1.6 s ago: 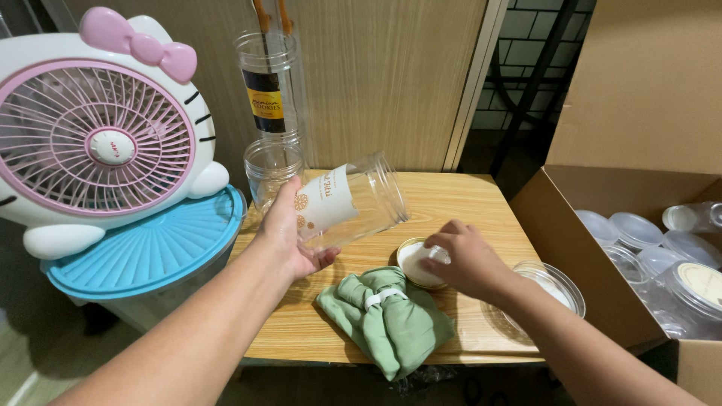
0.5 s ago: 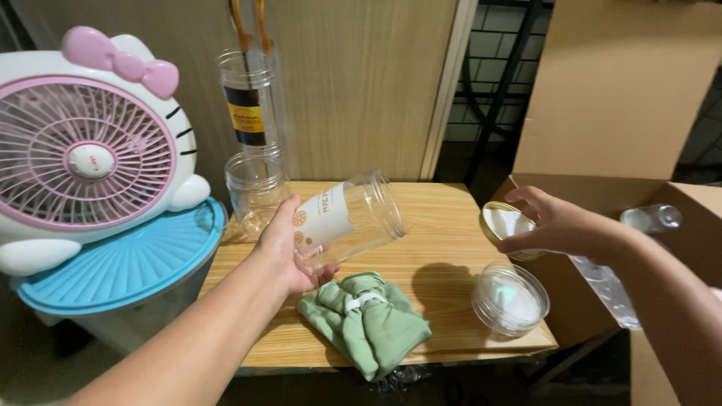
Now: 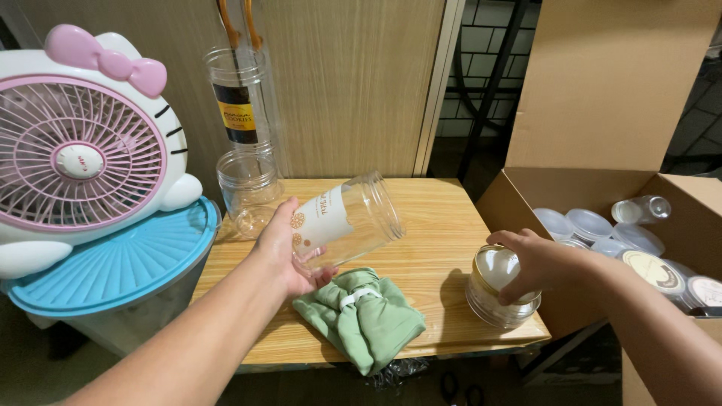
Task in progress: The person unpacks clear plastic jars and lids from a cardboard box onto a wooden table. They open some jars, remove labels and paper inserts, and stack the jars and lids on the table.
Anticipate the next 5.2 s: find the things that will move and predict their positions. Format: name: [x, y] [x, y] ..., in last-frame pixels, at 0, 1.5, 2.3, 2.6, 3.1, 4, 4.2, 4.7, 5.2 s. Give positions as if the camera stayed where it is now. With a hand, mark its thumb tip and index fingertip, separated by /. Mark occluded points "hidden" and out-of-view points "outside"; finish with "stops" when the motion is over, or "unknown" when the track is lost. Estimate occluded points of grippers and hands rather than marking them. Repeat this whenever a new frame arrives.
clear jar with white label: [342, 220] [368, 216] [246, 120] [224, 122] [240, 128] [229, 130] [232, 129] [227, 137] [227, 137]
left hand: [291, 198]/[315, 224] [322, 197]/[360, 213] [235, 182]/[205, 166] [226, 163]/[195, 133] [245, 171]/[191, 128] [239, 176]/[195, 142] [236, 184]/[190, 146] [255, 240]/[235, 237] [370, 212]/[354, 181]
right hand: [505, 304]/[492, 240] [413, 223]/[410, 224] [284, 116]/[279, 107] [261, 106]/[251, 92] [273, 151]/[281, 96] [258, 194]/[263, 149] [265, 194]/[273, 149] [297, 212]/[305, 163] [394, 212]/[406, 162]

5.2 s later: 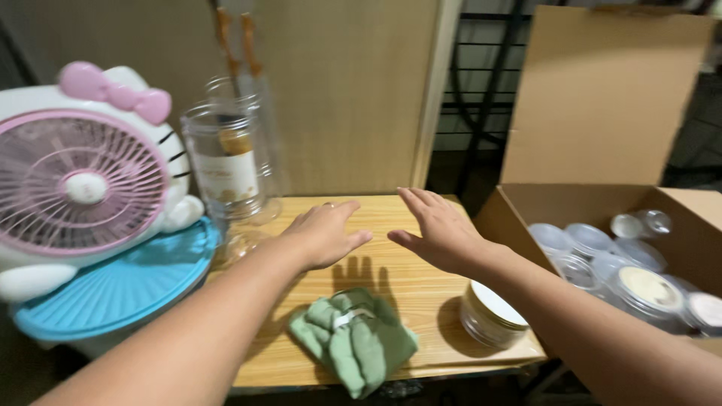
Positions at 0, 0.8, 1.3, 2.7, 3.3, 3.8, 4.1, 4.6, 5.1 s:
tall clear plastic jar: [634, 309] [653, 288] [661, 279] [421, 204] [411, 208] [404, 229] [410, 245] [381, 242] [333, 236]
clear lid with cream label: [649, 290] [655, 257] [658, 244] [471, 182] [464, 205] [459, 214] [457, 221] [439, 215] [423, 298]
left hand: [368, 237]/[352, 206] [495, 226]/[475, 205] [497, 218]/[485, 209] [369, 174]/[383, 200] [363, 172]/[368, 186] [358, 204]/[373, 240] [363, 207]/[367, 234] [393, 266]/[359, 210] [354, 248]/[307, 214]
right hand: [391, 237]/[402, 187] [594, 285]/[623, 256] [627, 258]/[668, 239] [467, 156]/[464, 123] [484, 169]/[453, 167] [458, 220]/[440, 179] [449, 217]/[432, 192] [432, 198]/[426, 192] [419, 328]/[427, 285]

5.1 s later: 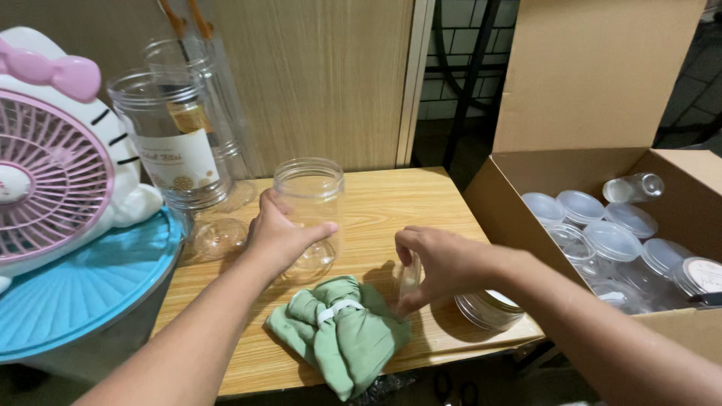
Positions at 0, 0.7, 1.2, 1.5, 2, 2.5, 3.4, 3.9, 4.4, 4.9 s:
tall clear plastic jar: [308, 218] [303, 205] [237, 272] [202, 275] [188, 274] stops
clear lid with cream label: [410, 282] [404, 299] [410, 297] stops
tall clear plastic jar: hidden hidden hidden hidden hidden hidden [554, 145] [417, 179] [408, 224] [377, 220]
clear plastic lid: hidden hidden hidden hidden hidden hidden [574, 92] [441, 154] [448, 195] [426, 189]
left hand: [332, 229]/[278, 194] [315, 224]/[293, 169] [229, 262]/[232, 261] [181, 265]/[185, 267] [376, 227]/[377, 197] [465, 228]/[453, 200] [512, 186]/[463, 148] [435, 232]/[383, 150] [424, 270]/[386, 184] [385, 263]/[369, 176]
right hand: [407, 315]/[413, 266] [436, 340]/[416, 299] [405, 300]/[399, 260] [402, 302]/[398, 264] [460, 232]/[466, 215] [586, 299]/[562, 269] [573, 141]/[554, 139] [467, 139]/[442, 162] [432, 164]/[422, 162] [435, 134]/[419, 174]

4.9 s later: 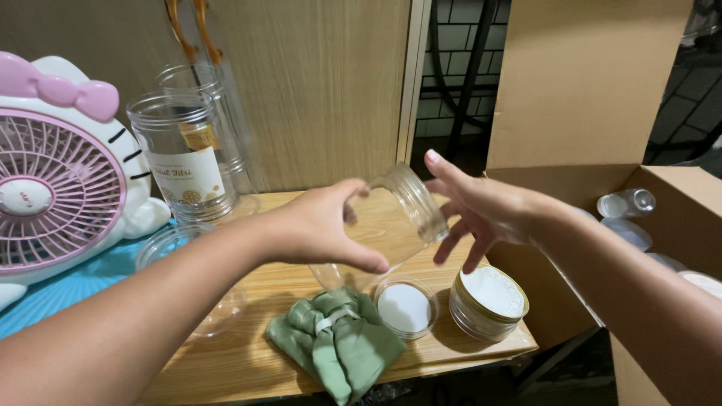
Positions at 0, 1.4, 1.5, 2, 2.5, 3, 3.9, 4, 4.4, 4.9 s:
tall clear plastic jar: [197, 284] [197, 284] [197, 284] [197, 284] [197, 284] [197, 284] [367, 220] [377, 214] [399, 197] [406, 182]
tall clear plastic jar: [375, 231] [335, 202] [325, 200] [130, 175] [133, 211] [140, 200] [364, 142] [378, 135] [407, 124] [422, 115]
clear plastic lid: [420, 203] [410, 298] stops
left hand: [381, 271]/[368, 192] [339, 202]/[334, 192] [337, 202]/[321, 177] [210, 198]/[105, 154] [197, 229]/[84, 187] [215, 267]/[108, 214] [387, 219]/[344, 173] [397, 216]/[352, 166] [417, 209]/[372, 155] [399, 222]/[358, 177]
right hand: [426, 153]/[415, 190] [437, 332]/[414, 286] [426, 317]/[403, 271] [367, 263]/[359, 236] [366, 273]/[359, 249] [360, 282]/[355, 258] [367, 213]/[395, 157] [374, 207]/[404, 157] [399, 197]/[427, 152] [412, 185]/[444, 143]

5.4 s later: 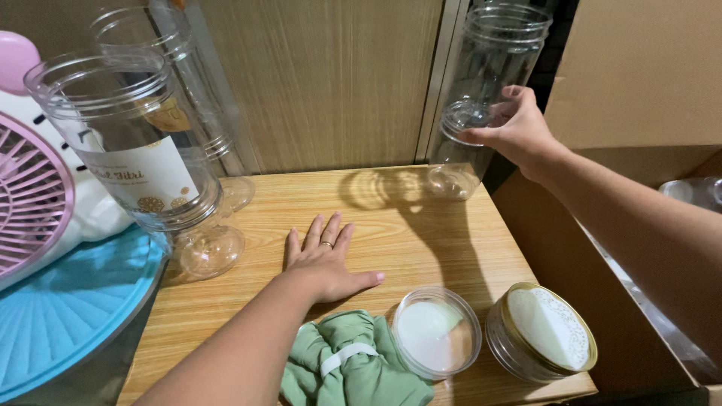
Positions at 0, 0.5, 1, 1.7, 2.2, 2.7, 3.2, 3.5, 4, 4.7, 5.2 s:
tall clear plastic jar: [460, 156] [464, 157] [478, 157] stops
tall clear plastic jar: [491, 68] [495, 75] [507, 76] stops
short clear plastic jar: hidden hidden hidden [615, 206] [490, 196] [437, 216] [412, 209] [402, 232] [395, 256] [286, 193] [291, 207]
translucent white plastic lid: hidden hidden hidden [643, 208] [531, 201] [479, 209] [468, 206] [463, 235] [463, 255] [321, 311] [291, 345]
left hand: [382, 280]/[347, 224] [382, 280]/[348, 225] [382, 281]/[348, 224] [376, 279]/[345, 223] [488, 178]/[429, 144] [436, 173]/[386, 168] [374, 137]/[389, 187] [364, 155]/[383, 213] [350, 190]/[379, 255] [209, 164]/[302, 224] [233, 188]/[283, 216]
right hand: [466, 136]/[510, 93] [473, 148]/[520, 101] [593, 223]/[600, 218] [633, 194]/[625, 202] [566, 162]/[498, 170] [503, 151]/[436, 177] [510, 148]/[432, 181] [481, 260]/[451, 177] [453, 283]/[425, 192] [305, 345]/[346, 299] [330, 296]/[339, 258]

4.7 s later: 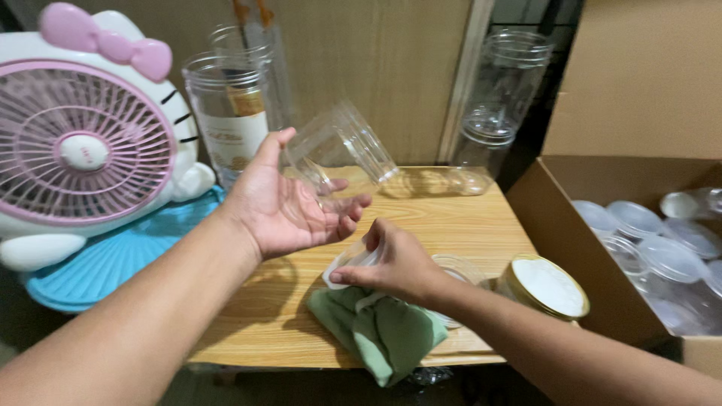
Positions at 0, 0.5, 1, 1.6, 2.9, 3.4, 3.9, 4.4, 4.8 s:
short clear plastic jar: [340, 156] [336, 174] [410, 201] [412, 177] [423, 158] [430, 157] [426, 176] [398, 184] [402, 174]
translucent white plastic lid: [352, 262] [325, 291] stops
left hand: [291, 129]/[346, 183] [299, 153]/[327, 185] [393, 252]/[365, 209] [365, 259]/[346, 242] [431, 234]/[415, 210] [426, 196]/[428, 165] [419, 163]/[425, 136] [397, 159]/[391, 174] [400, 158]/[387, 168]
right hand: [342, 278]/[372, 253] [360, 248]/[367, 225] [428, 198]/[435, 202] [426, 186]/[427, 181] [589, 279]/[594, 267] [584, 268]/[587, 249] [552, 247]/[559, 230] [542, 240]/[545, 218] [542, 236]/[544, 216]

